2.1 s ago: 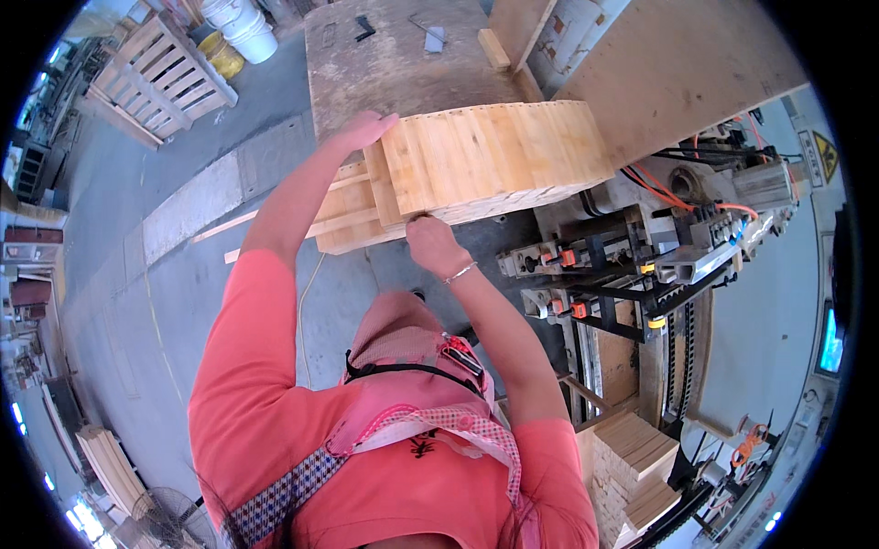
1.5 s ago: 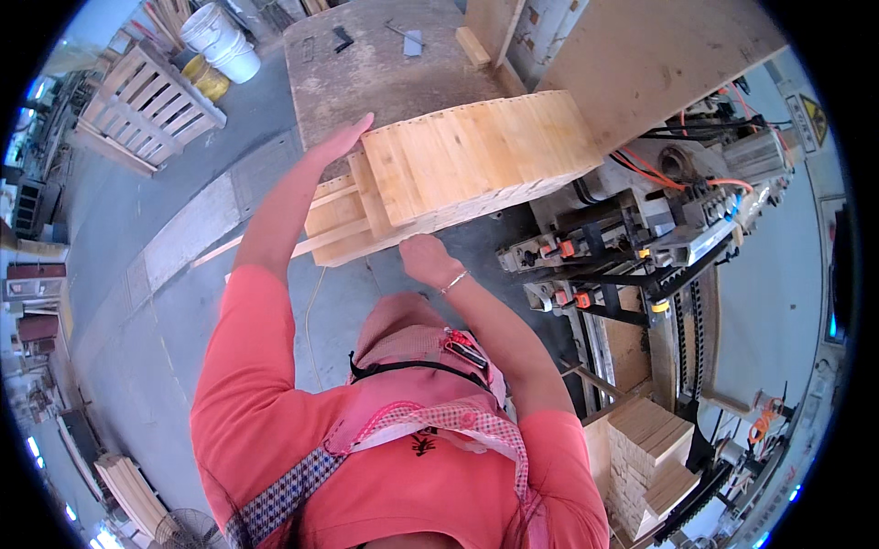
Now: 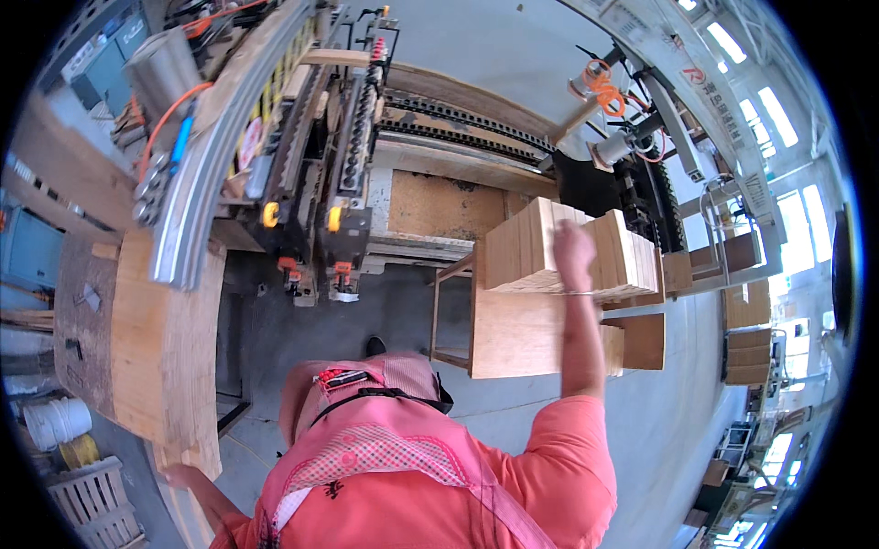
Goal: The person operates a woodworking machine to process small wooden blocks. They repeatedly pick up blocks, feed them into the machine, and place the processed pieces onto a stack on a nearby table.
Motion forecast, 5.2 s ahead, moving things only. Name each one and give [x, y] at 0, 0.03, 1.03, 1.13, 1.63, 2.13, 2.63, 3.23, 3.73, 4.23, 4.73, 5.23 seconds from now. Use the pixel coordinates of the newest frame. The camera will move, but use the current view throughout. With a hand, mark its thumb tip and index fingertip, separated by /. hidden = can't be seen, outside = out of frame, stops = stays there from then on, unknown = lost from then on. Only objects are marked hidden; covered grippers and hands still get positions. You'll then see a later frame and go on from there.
small wooden block: [336, 58] [336, 58] [336, 58] [336, 58] [326, 62] [338, 120] [323, 167] [322, 175] [322, 174] stops
small wooden block: hidden hidden [407, 81] [371, 65] [329, 63] [348, 118] [341, 75] [324, 68] stops
left hand: [181, 467]/[172, 467] [188, 474]/[180, 473] [338, 214]/[337, 200] [335, 213]/[333, 204] [341, 193]/[339, 185] [365, 141]/[353, 132] [332, 175]/[333, 167] [327, 178]/[331, 178] [324, 179]/[331, 177] [326, 179]/[332, 176] stops
right hand: [552, 236]/[557, 233] [575, 232]/[581, 227] [426, 96]/[432, 86] [390, 76]/[394, 68] [345, 71]/[348, 65] [374, 133]/[368, 121] [363, 87]/[366, 76] [336, 77]/[345, 67] [335, 78]/[345, 68] stops

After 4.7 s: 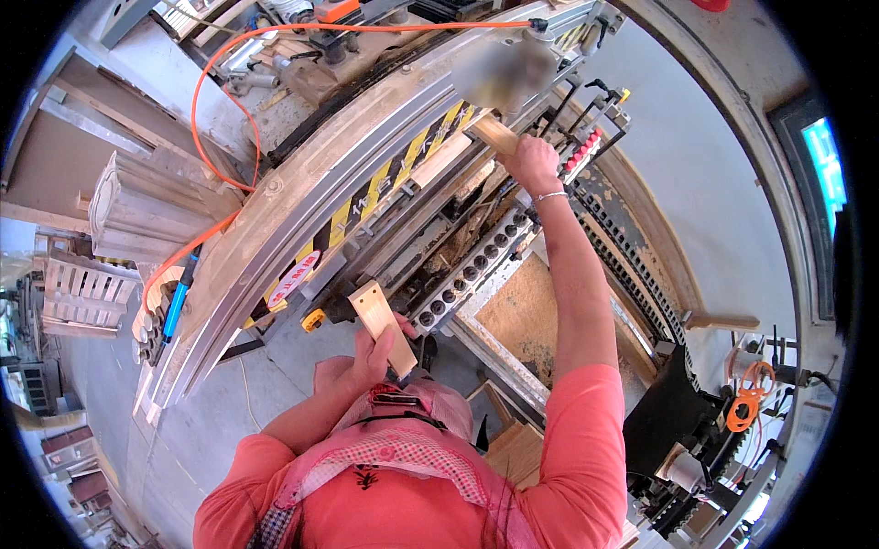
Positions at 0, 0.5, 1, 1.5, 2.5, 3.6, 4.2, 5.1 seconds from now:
small wooden block: [383, 328] [382, 328] [386, 332] [391, 324] [389, 314] stops
left hand: [390, 330]/[402, 322] [390, 326]/[404, 320] [392, 324]/[409, 325] [406, 323]/[410, 320] [414, 333]/[408, 325] stops

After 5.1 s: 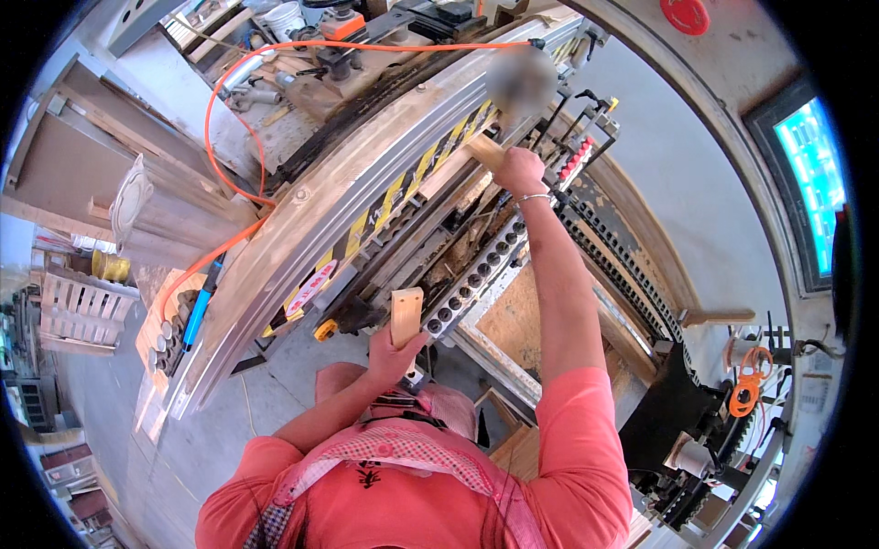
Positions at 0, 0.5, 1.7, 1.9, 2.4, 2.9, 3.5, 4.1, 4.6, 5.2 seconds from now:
small wooden block: [405, 320] [404, 323] [408, 321] [412, 315] [207, 428] [175, 355] [180, 341] hidden hidden hidden
small wooden block: [489, 154] [490, 154] [492, 156] [492, 155] [499, 175] [505, 181] [505, 181] [505, 181] [505, 181] [496, 166]
small wooden block: hidden hidden hidden hidden hidden hidden hidden hidden [617, 529] [520, 164]
left hand: [423, 336]/[416, 330] [425, 338]/[416, 329] [425, 337]/[417, 326] [420, 335]/[412, 321] [206, 430]/[206, 424] [164, 353]/[170, 352] [171, 341]/[179, 334] [274, 417]/[281, 407] [370, 398]/[379, 388] [396, 385]/[403, 374]
right hand: [504, 171]/[510, 166] [505, 171]/[510, 166] [503, 172]/[510, 164] [500, 174]/[510, 163] [518, 195]/[538, 177] [492, 344]/[501, 330] [483, 405]/[487, 403] [560, 483]/[565, 484] [593, 537]/[604, 546] [532, 192]/[545, 188]

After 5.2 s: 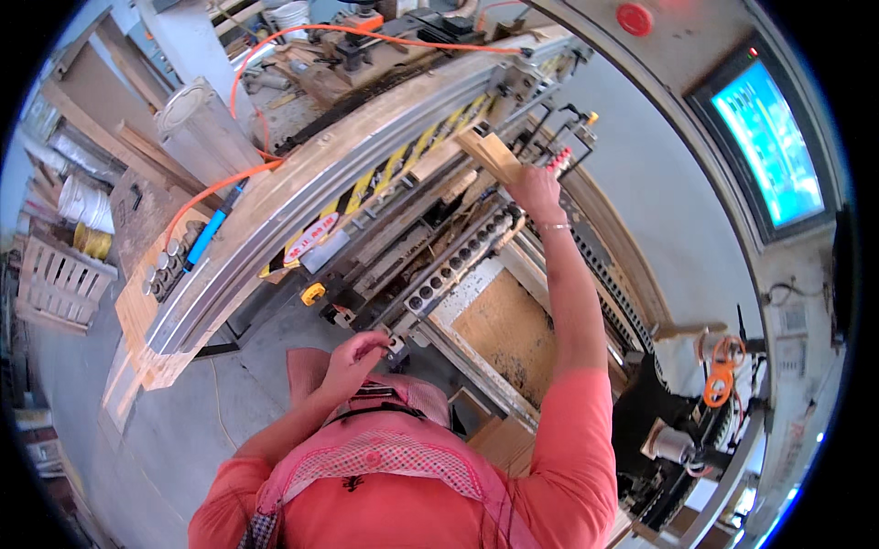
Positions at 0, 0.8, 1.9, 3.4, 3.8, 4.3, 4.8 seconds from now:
small wooden block: [482, 155] [429, 251] [398, 300] [397, 299] [399, 301] [405, 300] [406, 282]
small wooden block: [503, 158] [455, 247] [482, 154] [479, 151] [479, 150] [483, 149] [489, 148]
left hand: [378, 351]/[386, 341] [455, 275]/[455, 258] [405, 295]/[411, 291] [404, 296]/[409, 288] [406, 299]/[412, 294] [418, 296]/[422, 295] [428, 292]/[421, 274]
right hand: [512, 183]/[524, 181] [470, 279]/[475, 264] [487, 172]/[505, 170] [488, 168]/[498, 164] [481, 167]/[497, 165] [484, 164]/[500, 165] [486, 162]/[506, 157]

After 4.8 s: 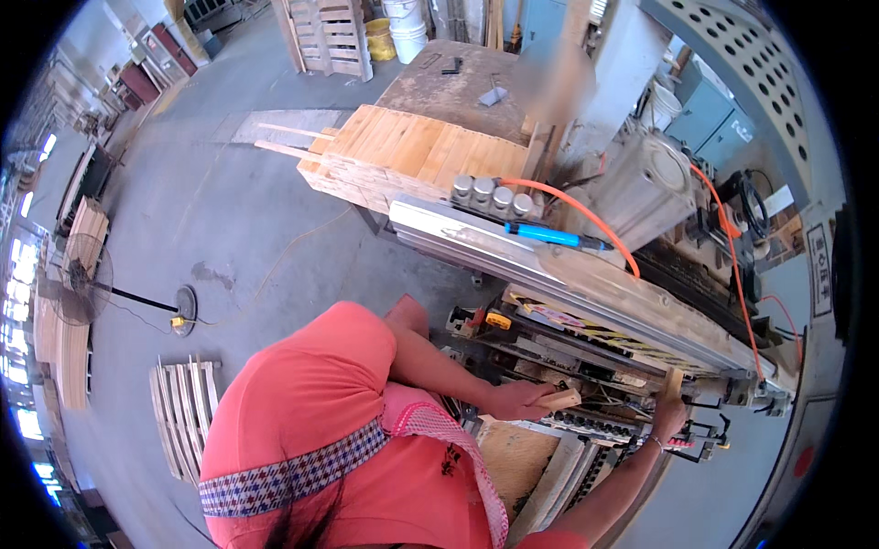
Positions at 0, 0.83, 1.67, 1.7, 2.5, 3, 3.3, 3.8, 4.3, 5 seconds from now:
small wooden block: [552, 402] [545, 414] [534, 401] [532, 401] [522, 397] [517, 395] [518, 396] [519, 393] [520, 393] [524, 400]
left hand: [545, 418]/[555, 401] [542, 421]/[544, 410] [528, 410]/[526, 402] [528, 411]/[526, 404] [525, 403]/[524, 400] [522, 400]/[525, 395] [523, 402]/[526, 395] [521, 399]/[526, 395] [525, 398]/[524, 396] [528, 407]/[528, 403]

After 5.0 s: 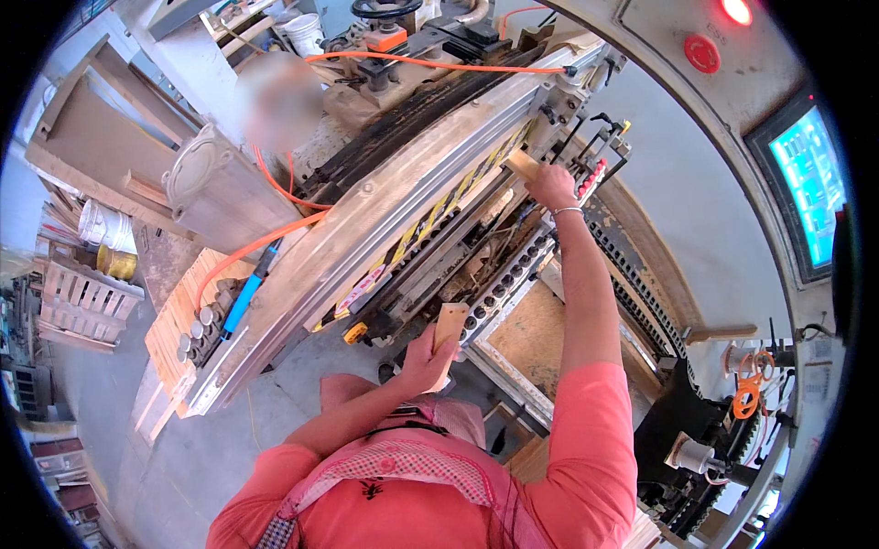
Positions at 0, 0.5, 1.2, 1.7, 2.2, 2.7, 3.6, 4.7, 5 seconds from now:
small wooden block: [446, 340] [453, 338] [435, 341] [434, 346] [435, 334] [463, 299] [413, 357] [237, 437] [205, 443]
small wooden block: [525, 167] [526, 169] [526, 167] [527, 170] [526, 169] [511, 274] [526, 172] [413, 283] [413, 283]
small wooden block: hidden hidden hidden hidden hidden [502, 273] [424, 349] [239, 430] [206, 437]
left hand: [454, 341]/[452, 337] [462, 347]/[457, 344] [447, 335]/[448, 326] [430, 330]/[448, 317] [444, 332]/[448, 310] [472, 292]/[471, 273] [430, 358]/[428, 333] [242, 452]/[232, 423] [206, 456]/[202, 431]
right hand: [527, 186]/[542, 178] [530, 186]/[544, 178] [530, 188]/[543, 175] [533, 193]/[545, 175] [534, 190]/[546, 178] [509, 299]/[512, 283] [532, 198]/[548, 187] [277, 461]/[263, 436] [233, 468]/[227, 447]

